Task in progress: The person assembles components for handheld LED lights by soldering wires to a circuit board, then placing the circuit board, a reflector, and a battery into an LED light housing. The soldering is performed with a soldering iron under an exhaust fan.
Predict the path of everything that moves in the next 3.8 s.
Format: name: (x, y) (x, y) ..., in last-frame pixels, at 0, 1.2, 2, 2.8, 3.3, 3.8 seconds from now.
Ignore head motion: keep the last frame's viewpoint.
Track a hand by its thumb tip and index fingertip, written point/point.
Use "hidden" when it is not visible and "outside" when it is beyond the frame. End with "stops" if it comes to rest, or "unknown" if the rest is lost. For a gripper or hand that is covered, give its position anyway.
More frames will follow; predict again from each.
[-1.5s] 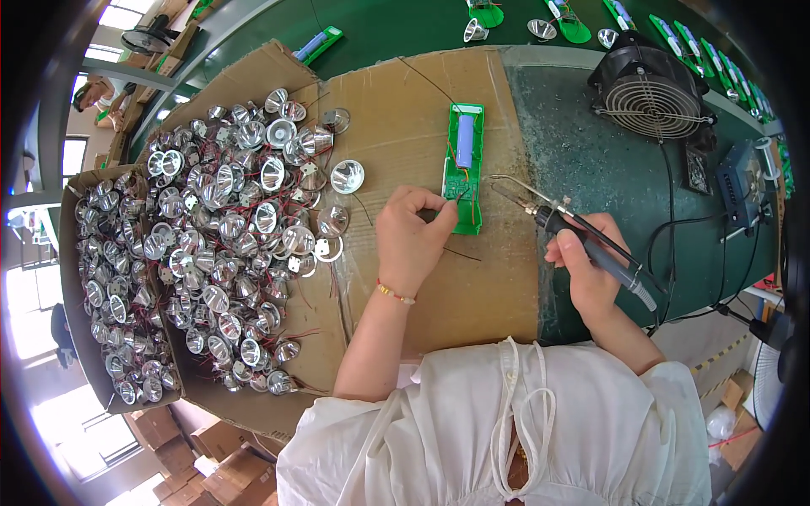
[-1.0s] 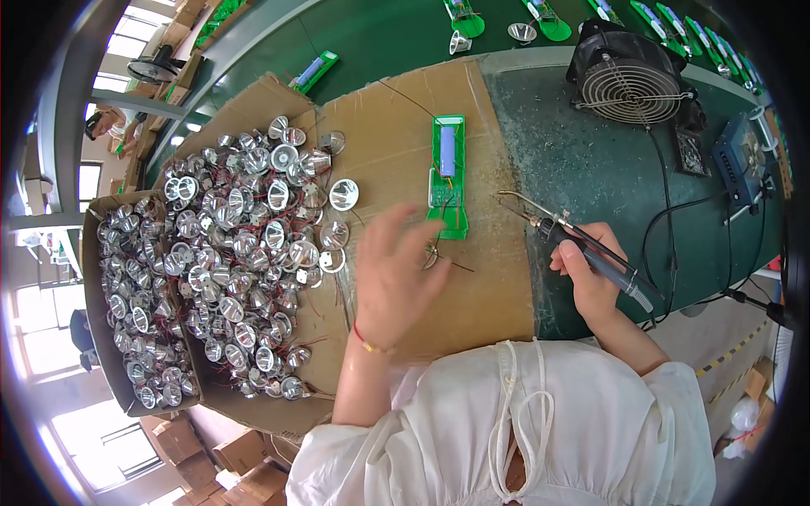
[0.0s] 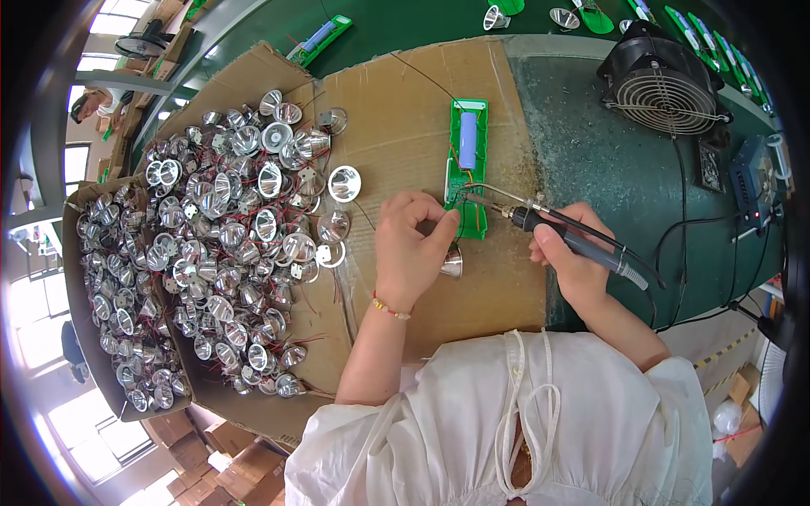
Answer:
soldering iron with solder feeder: (570, 238) (574, 238) (612, 248) (614, 244) (619, 241) (598, 289)
green light housing with battery: (467, 168) (467, 168) (469, 54) outside stops
silver reflector with wires: (452, 263) (453, 264) (480, 121) (474, 34) stops
green light housing with battery: (319, 40) (319, 40) (319, 40) (458, 158) (475, 213) (475, 213)
silver reflector with wires: (344, 183) (344, 183) (344, 183) (344, 183) (344, 183) (456, 305)
left hand: (451, 215)/(443, 220) (447, 215)/(439, 217) (435, 89)/(429, 95) (465, 166)/(431, 118) (347, 214)/(337, 204) (434, 264)/(431, 256)
right hand: (541, 227)/(547, 221) (545, 224)/(550, 220) (586, 232)/(591, 228) (585, 223)/(590, 220) (597, 220)/(599, 215) (575, 279)/(584, 268)

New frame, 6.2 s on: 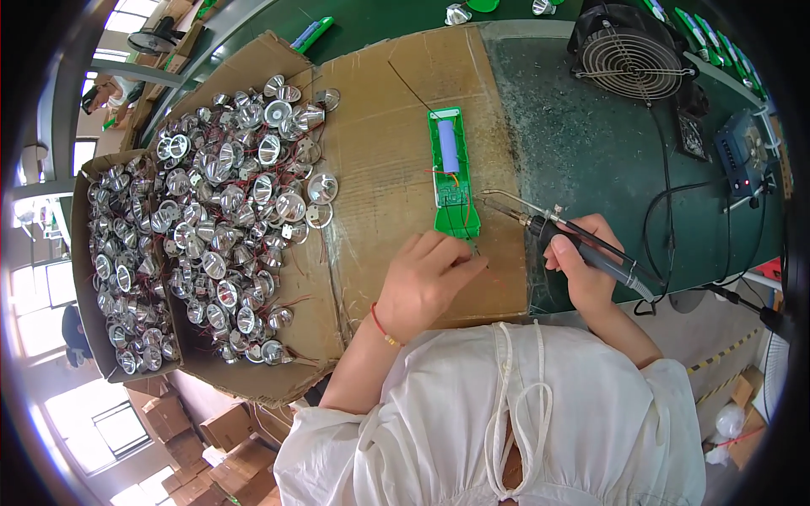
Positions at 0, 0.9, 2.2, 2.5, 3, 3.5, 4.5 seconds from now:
soldering iron with solder feeder: hidden (563, 246) (585, 227) (575, 235) (579, 220) (601, 212) (596, 213)
silver reflector with wires: (466, 257) hidden (423, 14) stops
green light housing with battery: (311, 34) (311, 34) (311, 34) (312, 41) (412, 148) (438, 185) (438, 185)
left hand: (468, 272)/(475, 261) (446, 224)/(440, 223) (392, 23)/(384, 23) (318, 52)/(313, 30) (427, 151)/(389, 97) (374, 194)/(331, 161) (334, 127)/(327, 126)

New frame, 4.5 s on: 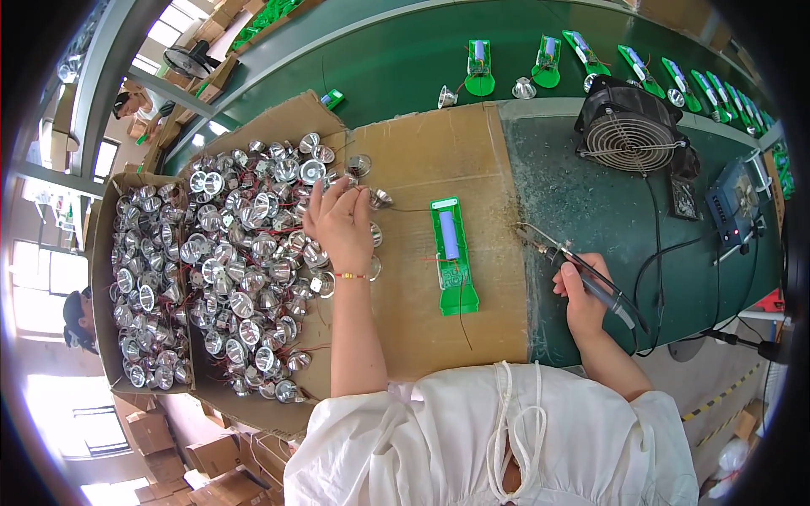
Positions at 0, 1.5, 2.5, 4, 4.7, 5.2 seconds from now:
soldering iron with solder feeder: (591, 280) (563, 310) (551, 304) (603, 286) stops
green light housing with battery: (453, 256) (453, 256) (453, 256) (374, 195) (377, 180) (392, 181)
silver reflector with wires: hidden (433, 308) (455, 332) hidden hidden hidden
left hand: (367, 192)/(360, 190) (452, 293)/(446, 297) (455, 296)/(451, 300) (349, 143)/(369, 120) (345, 128)/(353, 101) (386, 140)/(389, 117)
right hand: (566, 263)/(569, 260) (538, 302)/(544, 295) (526, 295)/(533, 292) (578, 267)/(581, 267) (578, 269)/(579, 270) unknown

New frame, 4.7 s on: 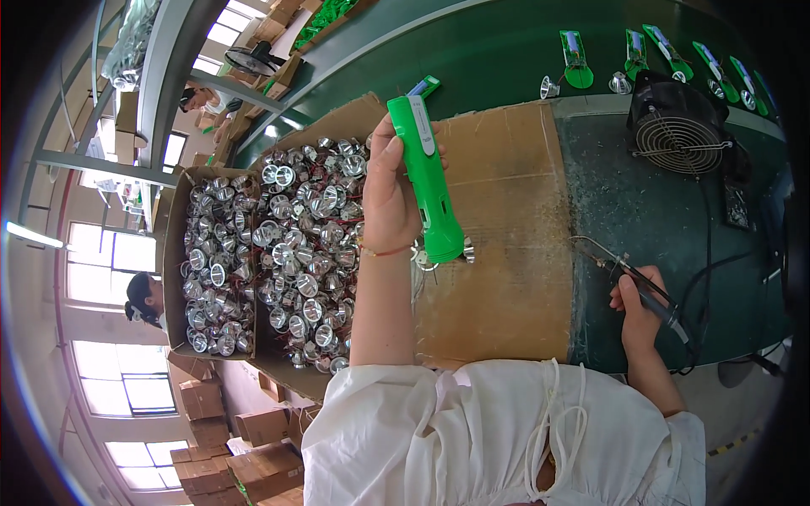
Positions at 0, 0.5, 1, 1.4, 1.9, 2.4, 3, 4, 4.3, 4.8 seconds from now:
soldering iron with solder feeder: (645, 295) (645, 293) (645, 291) (644, 290) (646, 292) (646, 287) (656, 283) (659, 273) stops
green light housing with battery: (427, 180) (444, 180) (489, 216) (501, 207) (401, 145) (289, 195) (161, 239) hidden hidden hidden
left hand: (395, 134)/(404, 107) (438, 141)/(441, 119) (497, 196)/(477, 170) (505, 198)/(499, 202) (395, 127)/(407, 135) (278, 190)/(292, 188) (151, 231)/(155, 241) (176, 247)/(179, 250) (180, 244)/(184, 258) (181, 246)/(185, 258)

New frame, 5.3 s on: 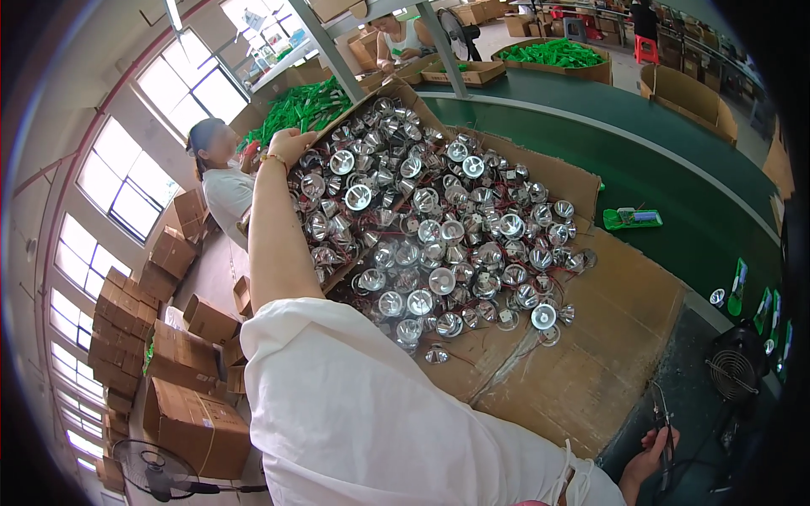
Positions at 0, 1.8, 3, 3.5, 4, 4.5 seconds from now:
soldering iron with solder feeder: (666, 445) (657, 447) (657, 444) (654, 454) (627, 437) (638, 440)
left hand: (314, 132)/(307, 142) (477, 85)/(457, 56) (560, 281)/(543, 277) (572, 364)/(574, 353) (587, 376)/(580, 375) (584, 377)/(576, 376)
right hand: (667, 426)/(663, 423) (658, 431)/(655, 429) (659, 427)/(655, 427) (652, 432)/(654, 428) (617, 418)/(621, 419) (631, 421)/(634, 422)

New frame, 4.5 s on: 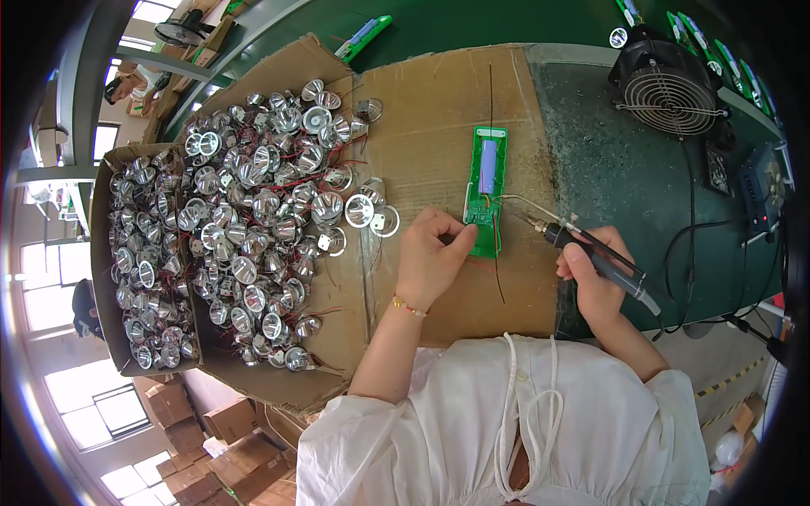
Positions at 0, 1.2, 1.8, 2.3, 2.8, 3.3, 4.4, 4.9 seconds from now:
soldering iron with solder feeder: (597, 262) (586, 270) (613, 274) (626, 271) (631, 267) (640, 263) (638, 254) (597, 273)
green light housing with battery: (485, 191) (485, 191) (485, 191) (487, 186) (469, 12) outside stops
silver reflector with wires: hidden (450, 243) (450, 240) (471, 163) (489, 89) (501, 29) stops
green light housing with battery: (363, 39) (363, 39) (363, 39) (363, 39) (363, 39) (415, 58) (493, 183) (493, 183)
silver reflector with wires: hidden hidden hidden hidden hidden hidden (445, 218) (449, 236)
left hand: (470, 229)/(462, 233) (474, 230)/(463, 230) (472, 227)/(463, 230) (488, 220)/(457, 231) (467, 27)/(438, 15) (424, 67)/(404, 43) (455, 199)/(437, 193) (472, 221)/(466, 225)
right hand: (568, 246)/(575, 241) (554, 256)/(565, 252) (589, 257)/(594, 254) (602, 255)/(608, 251) (606, 245)/(613, 244) (609, 242)/(618, 239) (617, 231)/(620, 228) (566, 258)/(577, 252)

